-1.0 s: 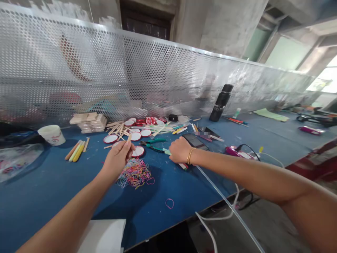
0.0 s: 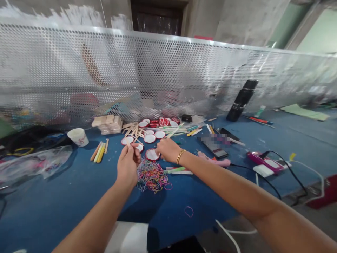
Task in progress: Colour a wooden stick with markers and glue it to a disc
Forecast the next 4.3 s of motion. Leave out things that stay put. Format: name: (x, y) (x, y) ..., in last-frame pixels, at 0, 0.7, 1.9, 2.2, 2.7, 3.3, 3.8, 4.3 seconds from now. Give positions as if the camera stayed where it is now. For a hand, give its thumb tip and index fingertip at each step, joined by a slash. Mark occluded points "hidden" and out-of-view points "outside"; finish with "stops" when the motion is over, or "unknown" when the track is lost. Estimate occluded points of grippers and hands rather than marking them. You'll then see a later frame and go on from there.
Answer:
wooden craft stick: (129, 145) (133, 143) (146, 146) (146, 146) (146, 146) (145, 145) (147, 149) (140, 148)
red marker: hidden (182, 171) (182, 171) (182, 171) (182, 171) (180, 176) (175, 177) (157, 163)
green marker: (178, 169) (178, 169) (178, 169) (194, 200) (180, 167) (182, 164) (176, 160) hidden
pale mint marker: (180, 173) (180, 173) (180, 173) (180, 173) (180, 173) (179, 167) (172, 162) (172, 162)
left hand: (135, 143)/(137, 146) (139, 144)/(140, 145) (150, 149)/(152, 152) (149, 150)/(152, 152) (150, 150)/(152, 153) (149, 150)/(151, 153) (153, 151)/(153, 153) (151, 149)/(149, 151)
right hand: (160, 153)/(159, 154) (184, 160)/(181, 160) (191, 175)/(188, 174) (196, 202)/(195, 195) (180, 172)/(177, 164) (183, 173)/(187, 165) (180, 171)/(180, 170) (160, 156)/(160, 158)

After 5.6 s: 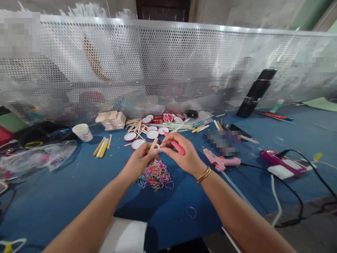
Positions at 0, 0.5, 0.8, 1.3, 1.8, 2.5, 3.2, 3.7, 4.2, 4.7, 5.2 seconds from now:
wooden craft stick: (153, 146) (154, 150) (160, 158) (162, 159) (163, 164) (165, 159) (159, 161) (156, 163) (154, 166) stops
red marker: (176, 145) (175, 142) (177, 142) (178, 142) (174, 146) (181, 144) (174, 146) (166, 149) (168, 153) (163, 155) (162, 156)
white paper napkin: (127, 235) (127, 235) (127, 235) (127, 235) (127, 235) (112, 240) (109, 230) stops
left hand: (158, 148)/(156, 150) (159, 151)/(159, 154) (165, 156)/(168, 161) (167, 158)/(165, 163) (170, 165)/(167, 173) (121, 250)/(134, 231) (162, 160)/(160, 168) (164, 163)/(162, 173) (161, 161)/(159, 170) stops
right hand: (164, 149)/(164, 144) (164, 143)/(168, 138) (164, 144)/(170, 138) (165, 144)/(170, 138) (162, 148)/(167, 143) (168, 144)/(173, 139) (162, 148)/(167, 142) (159, 148)/(162, 145) (166, 152)/(165, 152) (163, 154)/(163, 156) (162, 155)/(162, 156)

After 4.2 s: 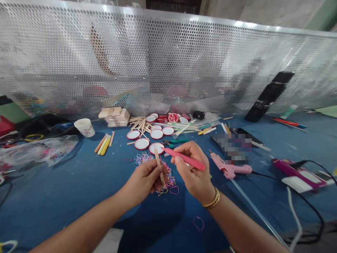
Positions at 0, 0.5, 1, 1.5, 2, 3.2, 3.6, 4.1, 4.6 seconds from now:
red marker: (184, 159) (178, 161) stops
right hand: (176, 156)/(175, 155) (172, 158)/(172, 160) stops

